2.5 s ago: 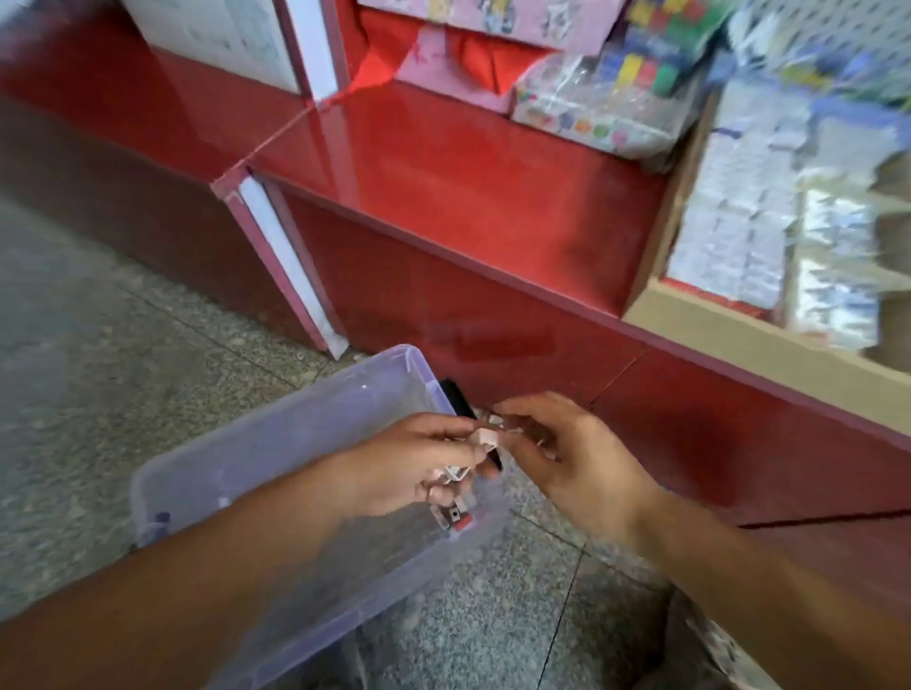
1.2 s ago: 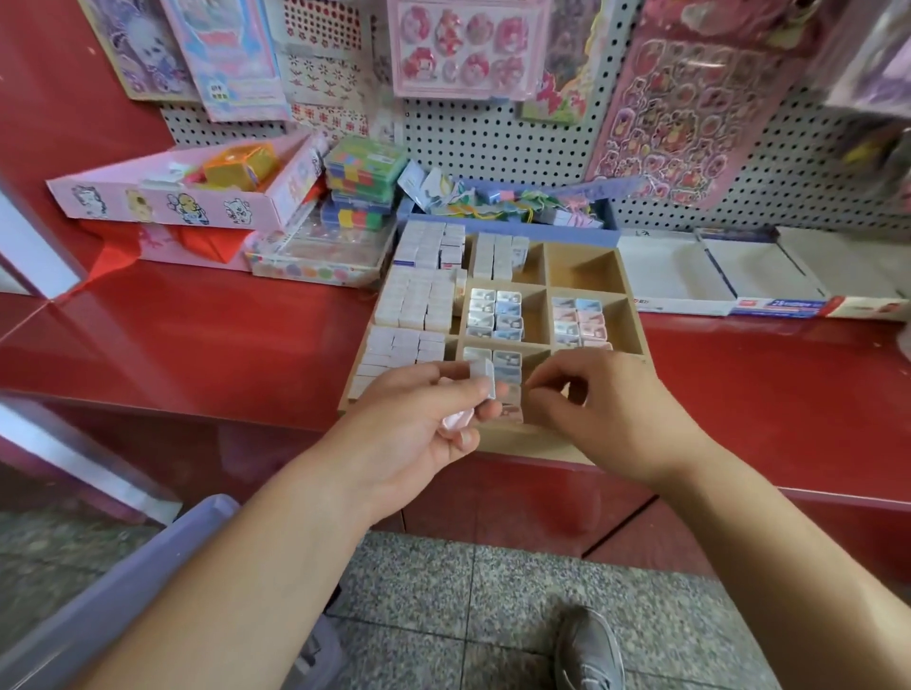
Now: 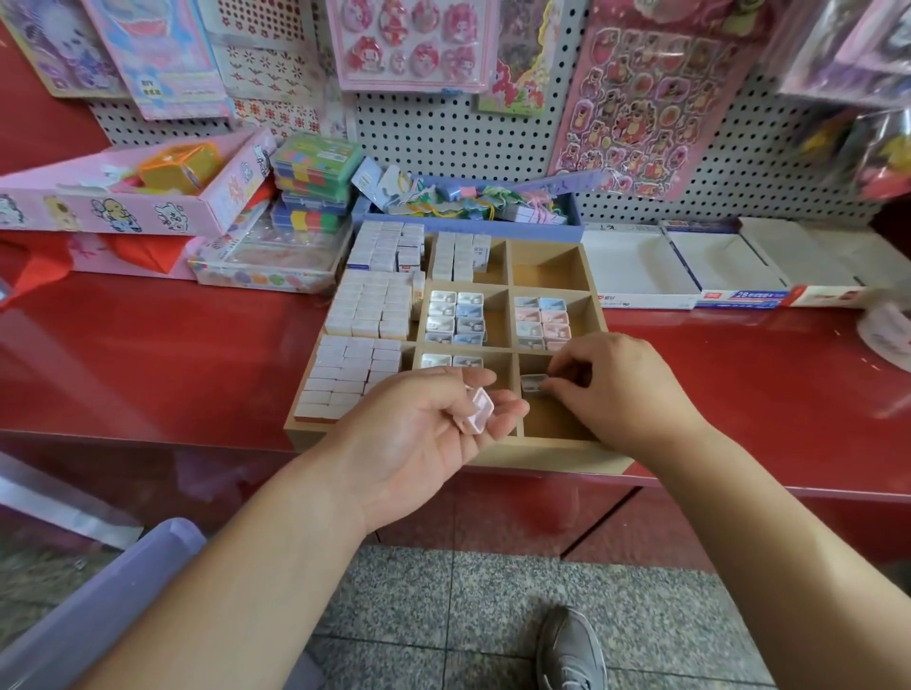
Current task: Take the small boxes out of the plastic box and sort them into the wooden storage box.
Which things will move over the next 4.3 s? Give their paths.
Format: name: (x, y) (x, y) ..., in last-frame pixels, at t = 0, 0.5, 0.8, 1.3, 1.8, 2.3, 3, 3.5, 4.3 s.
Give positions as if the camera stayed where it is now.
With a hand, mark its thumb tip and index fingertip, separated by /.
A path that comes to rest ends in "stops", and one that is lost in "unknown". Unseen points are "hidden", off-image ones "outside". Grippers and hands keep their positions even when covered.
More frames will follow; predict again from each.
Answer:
pink pencil sharpener: (480, 408) (497, 404) (542, 366) (532, 393) stops
pink pencil sharpener: hidden hidden (471, 392) (477, 379) (496, 396) (535, 405) (533, 416) stops
left hand: (484, 414)/(501, 382) (495, 388)/(507, 389) (481, 398)/(502, 376) (485, 384)/(488, 377) (513, 414)/(497, 383) (471, 399)/(474, 386) (196, 634)/(206, 639) outside (307, 680)/(295, 659)
right hand: (545, 378)/(549, 378) (500, 416)/(503, 394) (540, 373)/(544, 376) (532, 393)/(520, 392) (509, 409)/(503, 389) (548, 409)/(545, 415) (333, 553)/(339, 559) (239, 654)/(242, 589) (261, 643)/(253, 584)

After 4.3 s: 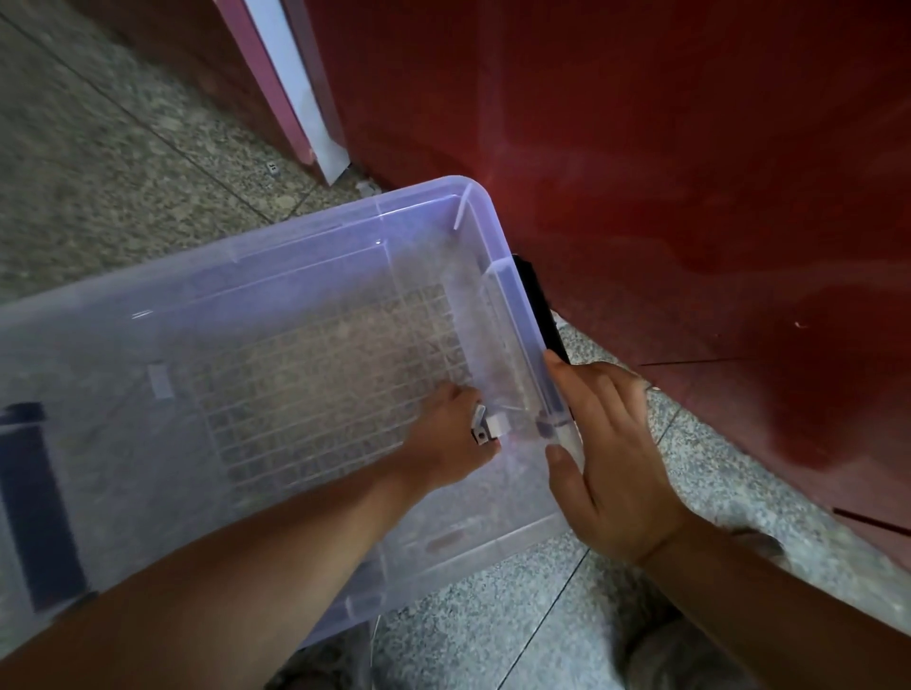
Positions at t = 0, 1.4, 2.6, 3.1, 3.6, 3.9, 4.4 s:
left hand: (494, 444)/(479, 412) (504, 437)/(496, 415) (695, 484)/(717, 471) unknown
right hand: (550, 433)/(552, 348) (550, 441)/(551, 352) (784, 551)/(782, 532) unknown

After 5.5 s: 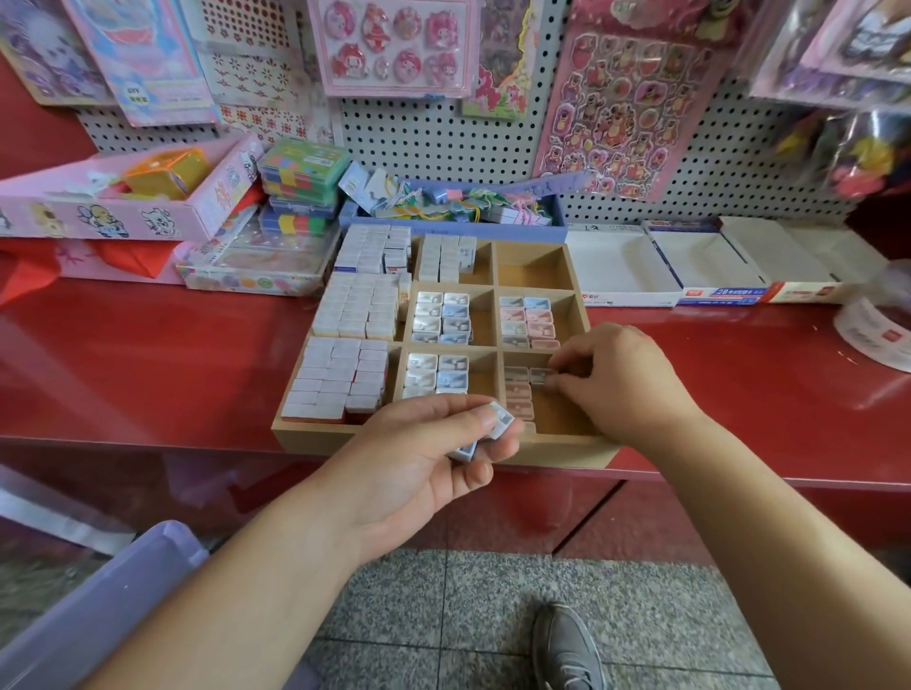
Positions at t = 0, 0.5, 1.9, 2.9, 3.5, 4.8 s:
blue pencil sharpener: (498, 420) (497, 390) hidden (545, 394) stops
blue pencil sharpener: (464, 448) (455, 439) (527, 388) (545, 413) stops
white eraser: outside outside outside outside outside (274, 685)
left hand: (495, 419)/(508, 413) (486, 394)/(501, 398) (474, 383)/(489, 409) (356, 441)/(345, 444) outside outside/(282, 688)
right hand: (548, 375)/(547, 371) (510, 405)/(514, 402) (533, 388)/(568, 392) (542, 423)/(561, 420) (234, 679)/(231, 659) (228, 672)/(230, 638)

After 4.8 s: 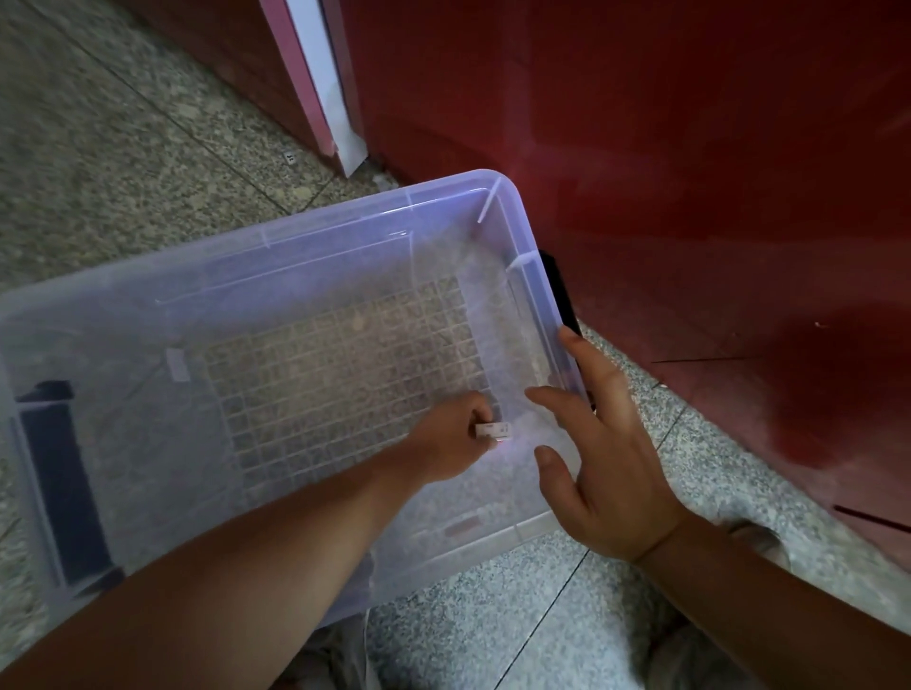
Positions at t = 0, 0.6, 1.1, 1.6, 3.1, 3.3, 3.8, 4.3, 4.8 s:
white eraser: (492, 430) (495, 448) (489, 419) hidden hidden hidden outside outside outside
left hand: (490, 438)/(485, 429) (499, 448)/(476, 439) (475, 431)/(467, 411) unknown
right hand: (537, 438)/(528, 389) (534, 455)/(524, 393) (758, 509)/(722, 482) unknown

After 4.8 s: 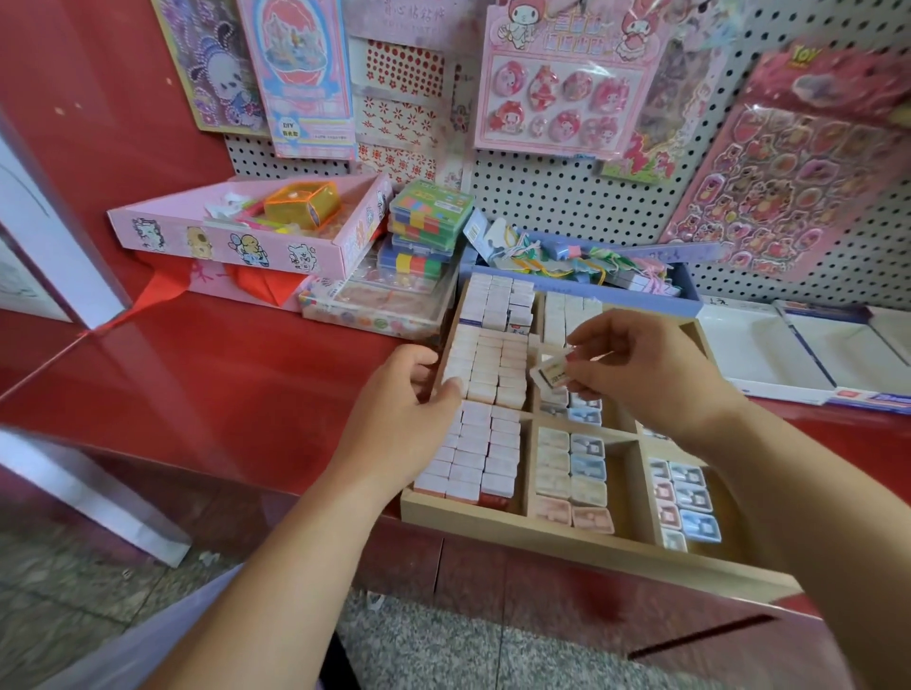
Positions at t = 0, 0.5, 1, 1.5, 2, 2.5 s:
red and white eraser: (552, 373) (551, 386) (536, 488) (497, 484) (498, 493) (494, 499)
left hand: (457, 377)/(445, 356) (455, 385)/(448, 364) (447, 402)/(436, 379) (443, 408)/(438, 395) (440, 413)/(443, 403) (489, 445)/(471, 410)
right hand: (572, 363)/(572, 351) (563, 364)/(558, 366) (532, 453)/(542, 465) (494, 484)/(501, 474) (485, 519)/(496, 514) (708, 509)/(713, 470)

